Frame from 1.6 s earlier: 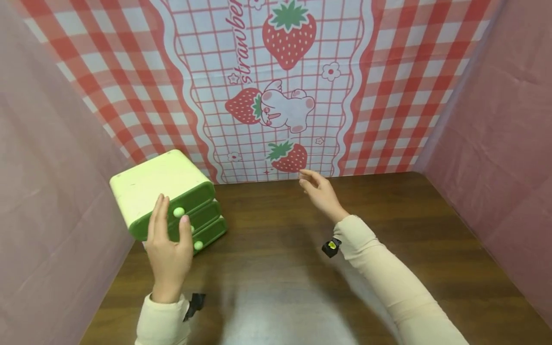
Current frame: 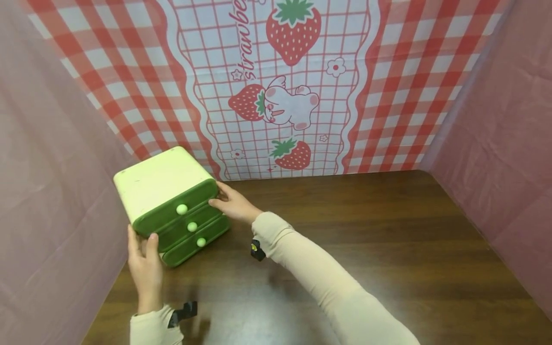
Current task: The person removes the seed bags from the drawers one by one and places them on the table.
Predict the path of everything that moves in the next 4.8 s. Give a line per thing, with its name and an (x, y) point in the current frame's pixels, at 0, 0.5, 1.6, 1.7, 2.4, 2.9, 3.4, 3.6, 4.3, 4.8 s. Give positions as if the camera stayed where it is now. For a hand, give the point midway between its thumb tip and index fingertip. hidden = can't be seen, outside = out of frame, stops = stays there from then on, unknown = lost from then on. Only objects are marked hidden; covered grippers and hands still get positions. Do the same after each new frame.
green three-drawer cabinet: (172, 203) (173, 203) (206, 197) (210, 197) (242, 193) (266, 192) (286, 191) (292, 191) (298, 191) (298, 189)
green drawer with round knob: (178, 208) (179, 208) (212, 205) (215, 204) (245, 202) (267, 200) (286, 199) (292, 200) (300, 201) (299, 201)
left hand: (146, 227) (150, 227) (183, 222) (187, 221) (215, 213) (236, 209) (252, 206) (257, 207) (264, 208) (262, 204)
right hand: (216, 190) (217, 190) (252, 191) (256, 191) (288, 195) (310, 199) (330, 202) (336, 204) (345, 205) (349, 200)

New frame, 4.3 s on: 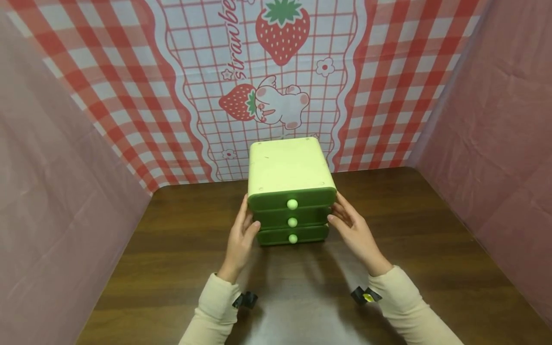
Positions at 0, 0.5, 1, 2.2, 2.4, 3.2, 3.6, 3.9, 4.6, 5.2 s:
green drawer with round knob: (292, 199) (292, 199) (292, 199) (291, 199) (292, 199) (295, 219) (297, 231) (297, 238) (297, 243) (298, 244)
left hand: (257, 207) (255, 203) (252, 187) (257, 180) stops
right hand: (336, 202) (341, 197) (328, 201) (293, 206) (292, 206) (295, 228) (297, 244) (298, 253) (298, 261) (306, 271)

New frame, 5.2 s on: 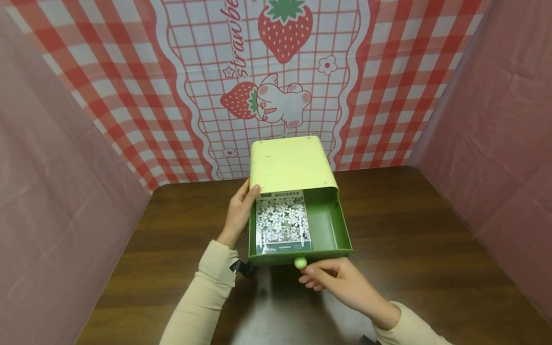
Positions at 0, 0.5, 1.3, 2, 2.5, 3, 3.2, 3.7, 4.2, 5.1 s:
white-flower seed bag: (283, 221) (283, 221) (283, 221) (283, 221) (281, 222) (280, 223) (281, 223) (281, 222) (284, 221) (302, 234)
right hand: (308, 270) (330, 243) (303, 208) (296, 217) (299, 208) (308, 202) (308, 205) (305, 221) (311, 213) (320, 224)

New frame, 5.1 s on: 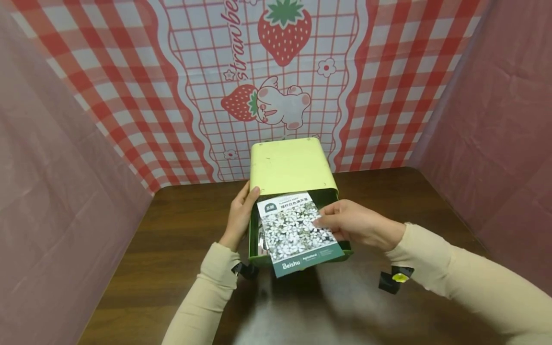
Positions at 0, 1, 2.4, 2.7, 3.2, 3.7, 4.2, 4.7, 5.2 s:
white-flower seed bag: (297, 232) (342, 167) (350, 193) (347, 197) (346, 200) stops
right hand: (319, 225) (366, 172) (363, 194) (358, 200) (356, 205) (356, 206) (356, 200) (349, 171) (325, 191)

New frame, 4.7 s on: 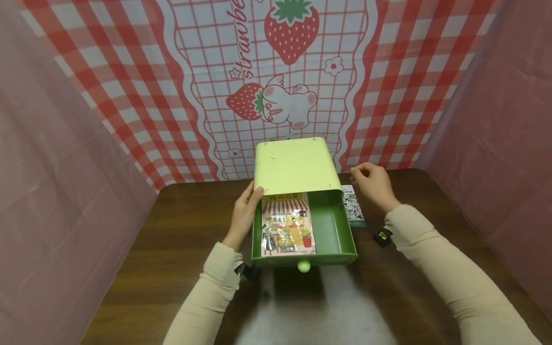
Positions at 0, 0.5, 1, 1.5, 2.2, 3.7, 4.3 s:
right hand: (355, 172) (330, 193) (305, 217) (301, 217) (300, 218) (309, 217) (313, 208)

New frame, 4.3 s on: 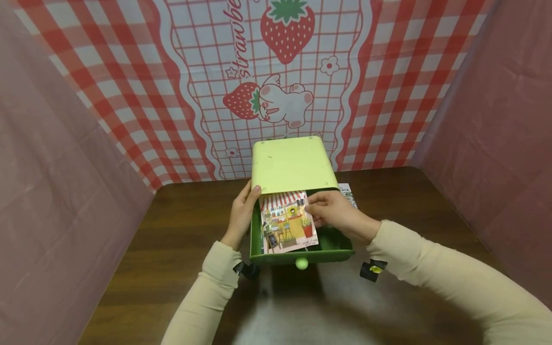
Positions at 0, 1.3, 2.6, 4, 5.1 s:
pink illustrated seed bag: (287, 221) (315, 226) (385, 180) (369, 201) (367, 208)
right hand: (310, 206) (339, 212) (405, 181) (386, 202) (382, 177)

